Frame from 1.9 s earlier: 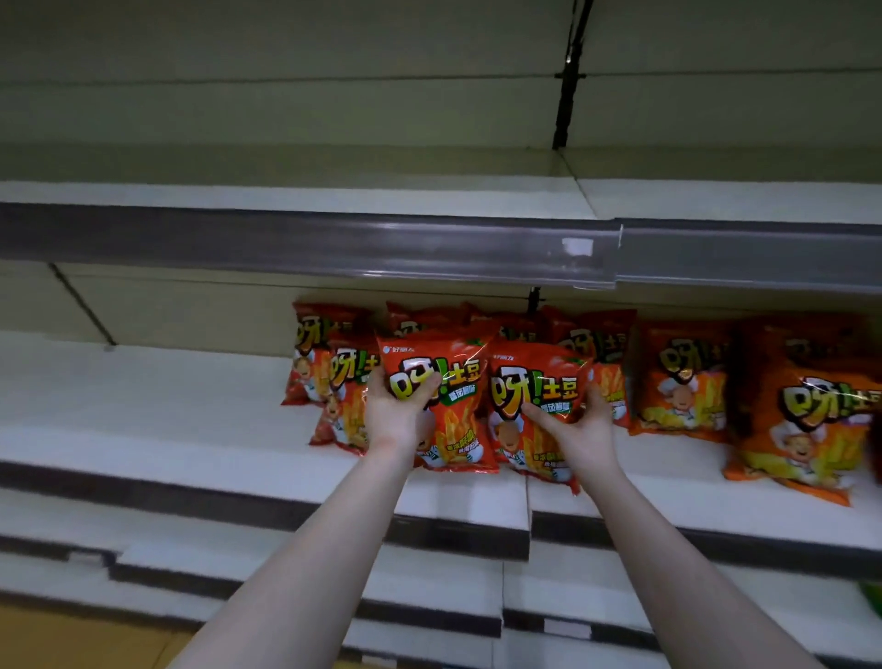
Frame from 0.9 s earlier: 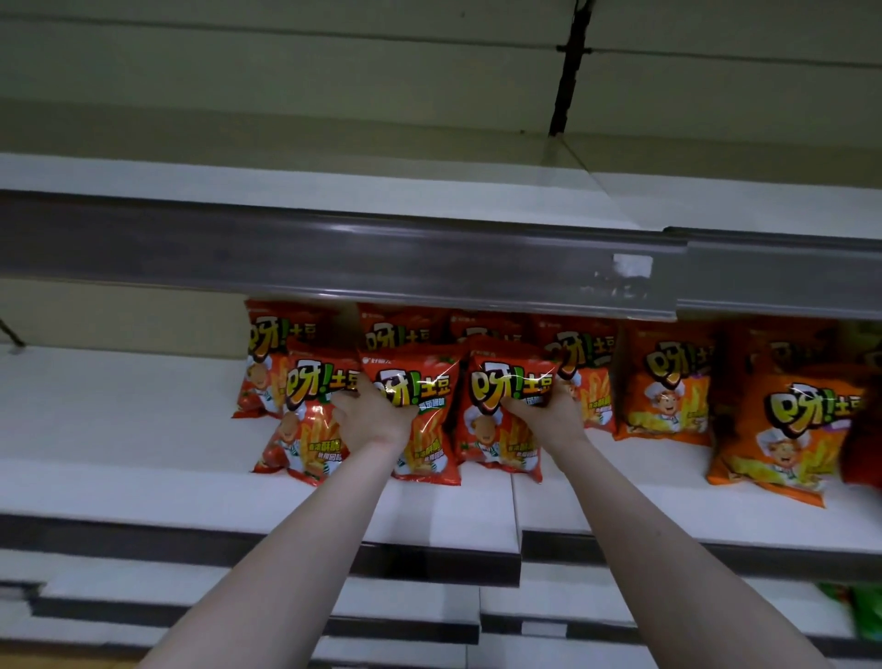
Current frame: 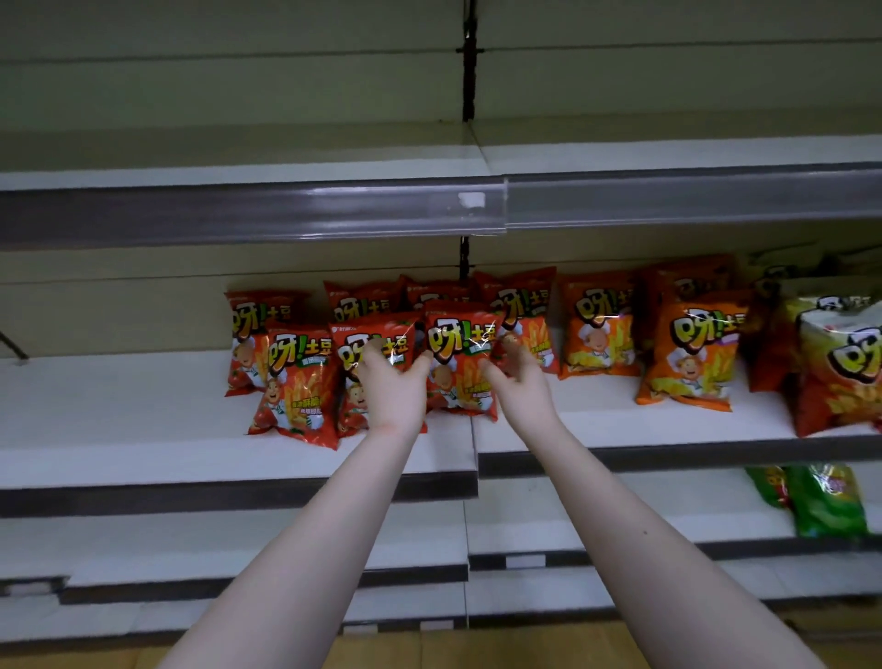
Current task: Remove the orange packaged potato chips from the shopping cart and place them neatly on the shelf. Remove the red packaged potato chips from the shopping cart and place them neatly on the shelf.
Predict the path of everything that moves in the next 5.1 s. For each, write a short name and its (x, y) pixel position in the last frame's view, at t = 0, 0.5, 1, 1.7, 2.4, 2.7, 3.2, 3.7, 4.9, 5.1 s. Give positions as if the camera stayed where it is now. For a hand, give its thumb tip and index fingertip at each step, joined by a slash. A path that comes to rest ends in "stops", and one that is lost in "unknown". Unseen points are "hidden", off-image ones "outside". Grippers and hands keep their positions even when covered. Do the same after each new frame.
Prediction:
left hand: (430, 346)/(386, 337) (840, 391)/(776, 366) outside outside outside outside outside outside outside outside
right hand: (478, 358)/(495, 335) outside outside outside outside outside outside outside outside outside

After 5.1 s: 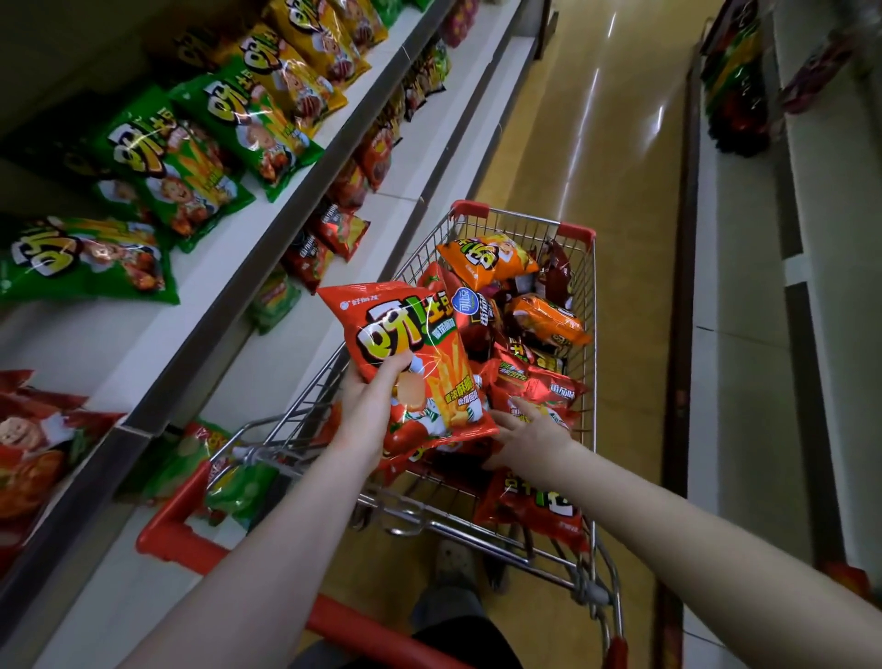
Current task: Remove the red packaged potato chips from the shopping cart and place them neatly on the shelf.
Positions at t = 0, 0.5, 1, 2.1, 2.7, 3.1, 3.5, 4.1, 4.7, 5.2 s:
red potato chip bag: (411, 366) (398, 351) (401, 351) hidden hidden hidden hidden hidden hidden hidden
red potato chip bag: (535, 497) (532, 414) (506, 336) outside hidden hidden hidden hidden hidden hidden
left hand: (410, 352)/(399, 344) (387, 339)/(398, 341) (371, 323)/(393, 331) unknown
right hand: (521, 466)/(476, 455) (551, 428)/(522, 372) (492, 309)/(523, 299) unknown

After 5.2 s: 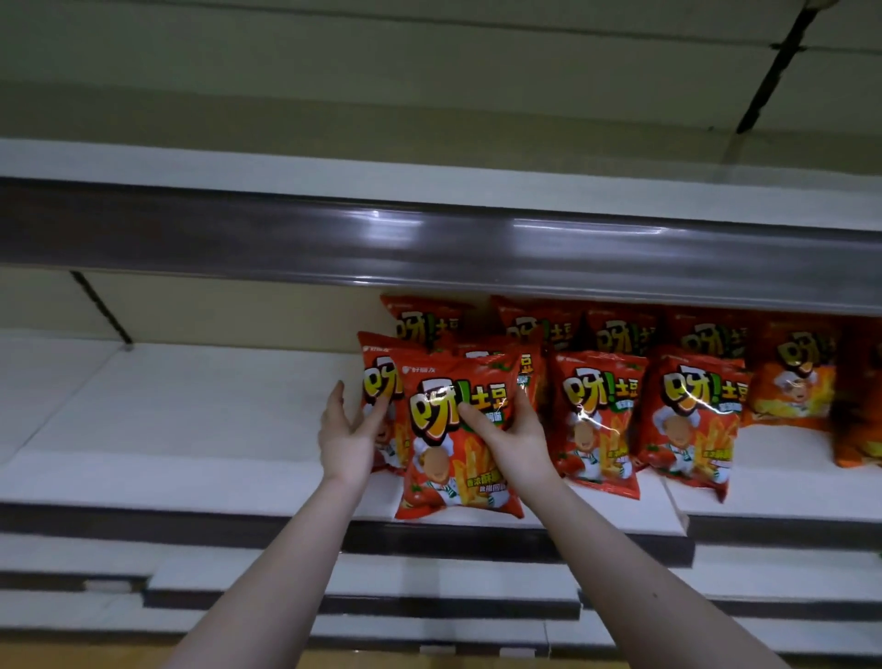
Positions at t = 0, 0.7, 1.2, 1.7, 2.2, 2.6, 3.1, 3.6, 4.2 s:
red potato chip bag: (693, 419) (693, 419) (693, 419) (693, 419) (693, 419) (693, 419) (693, 419) (740, 414) (727, 407)
red potato chip bag: (459, 433) (549, 419) (803, 424) (706, 429) (606, 449) (607, 452) (617, 442) (631, 445) (635, 434)
left hand: (387, 392)/(343, 379) (551, 390)/(510, 356) (778, 412)/(722, 369) (741, 424)/(691, 392) (621, 447)/(582, 414) (623, 448)/(592, 419) (636, 439)/(603, 412) (645, 439)/(618, 413) (653, 435)/(624, 407)
right hand: (456, 403)/(480, 381) (571, 388)/(602, 368) (864, 392)/outside (743, 400)/(745, 391) (635, 427)/(654, 403) (638, 419)/(656, 403) (645, 416)/(657, 396) (751, 418)/(787, 413) (750, 424)/(779, 382)

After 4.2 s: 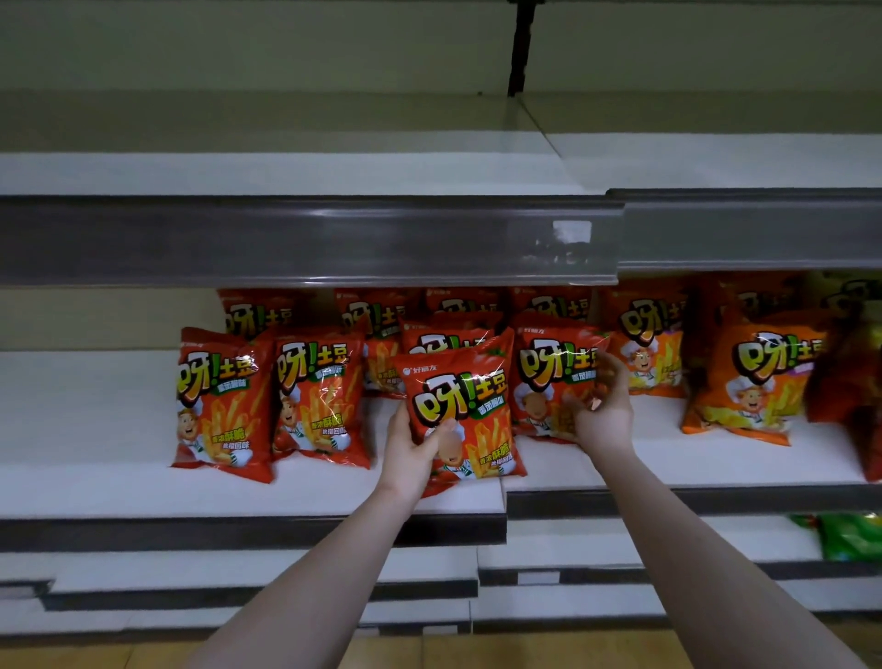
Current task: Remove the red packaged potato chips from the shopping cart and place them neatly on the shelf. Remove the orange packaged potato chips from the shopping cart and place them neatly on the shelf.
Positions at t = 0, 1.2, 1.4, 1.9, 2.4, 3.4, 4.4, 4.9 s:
red potato chip bag: (223, 403) (223, 403) (223, 403) (227, 395) (251, 390) hidden hidden hidden
red potato chip bag: (462, 415) (479, 431) (479, 431) (479, 431) (479, 431) (479, 431) hidden hidden
left hand: (453, 416)/(433, 389) (332, 420)/(290, 394) (327, 433)/(310, 398) (230, 409)/(192, 392) (244, 409)/(216, 389) outside outside outside
right hand: (570, 398)/(598, 353) (321, 397)/(331, 380) (336, 385)/(339, 383) (280, 378)/(292, 371) (249, 391)/(257, 381) outside unknown

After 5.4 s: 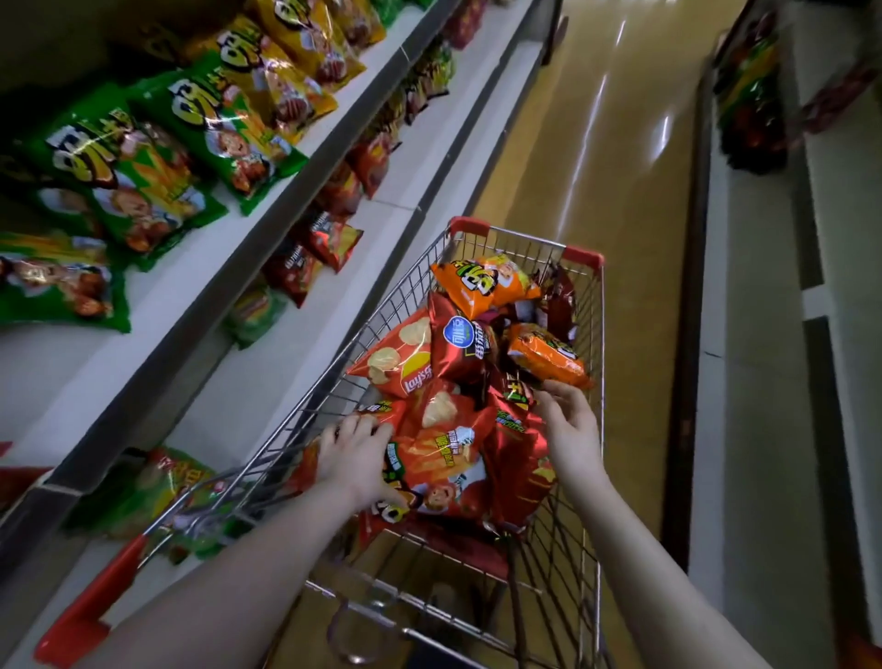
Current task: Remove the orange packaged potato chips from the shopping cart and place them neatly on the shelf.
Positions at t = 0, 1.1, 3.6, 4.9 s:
red potato chip bag: (430, 469) (503, 346) (261, 424) hidden
red potato chip bag: (314, 462) (361, 446) (26, 545) hidden
left hand: (414, 494)/(393, 418) (374, 441)/(330, 379) outside unknown
right hand: (538, 388)/(539, 380) (496, 348)/(529, 326) (312, 354)/(312, 344) unknown

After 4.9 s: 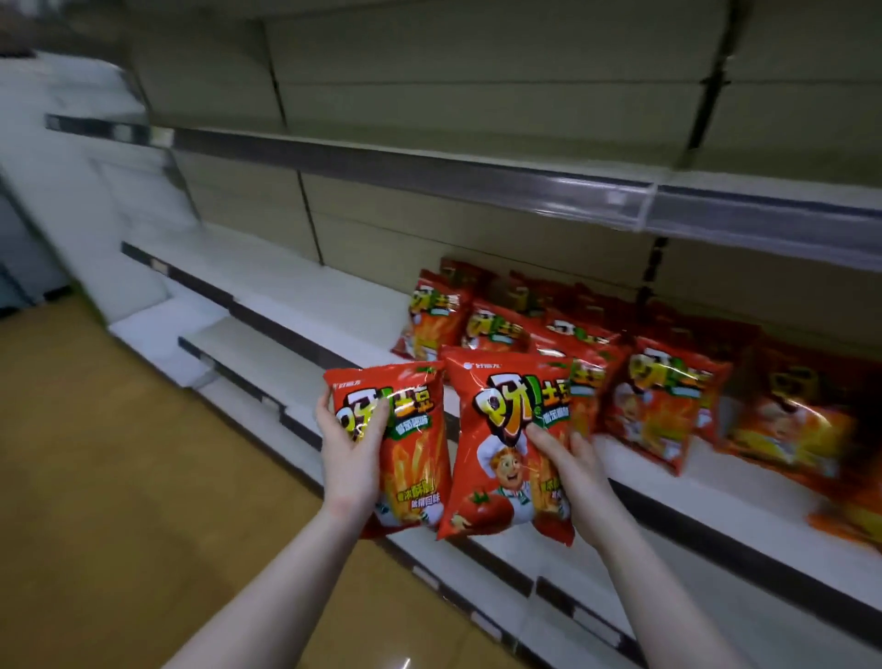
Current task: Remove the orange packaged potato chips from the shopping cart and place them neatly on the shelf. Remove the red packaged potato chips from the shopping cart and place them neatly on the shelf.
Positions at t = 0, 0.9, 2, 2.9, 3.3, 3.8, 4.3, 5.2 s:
red potato chip bag: (507, 444) (449, 306) (466, 347) (451, 349) (434, 338) (434, 338) hidden hidden
red potato chip bag: (394, 447) (400, 314) (416, 338) (401, 332) (394, 329) (394, 329) hidden hidden
left hand: (389, 397)/(337, 378) (413, 304)/(394, 269) (425, 327)/(408, 297) (412, 319)/(387, 293) (405, 302)/(411, 282) (519, 371)/(532, 341) outside unknown
right hand: (522, 423)/(528, 413) (458, 299)/(489, 302) (460, 350)/(505, 345) (448, 344)/(506, 349) (454, 327)/(499, 333) (560, 388)/(595, 389) unknown

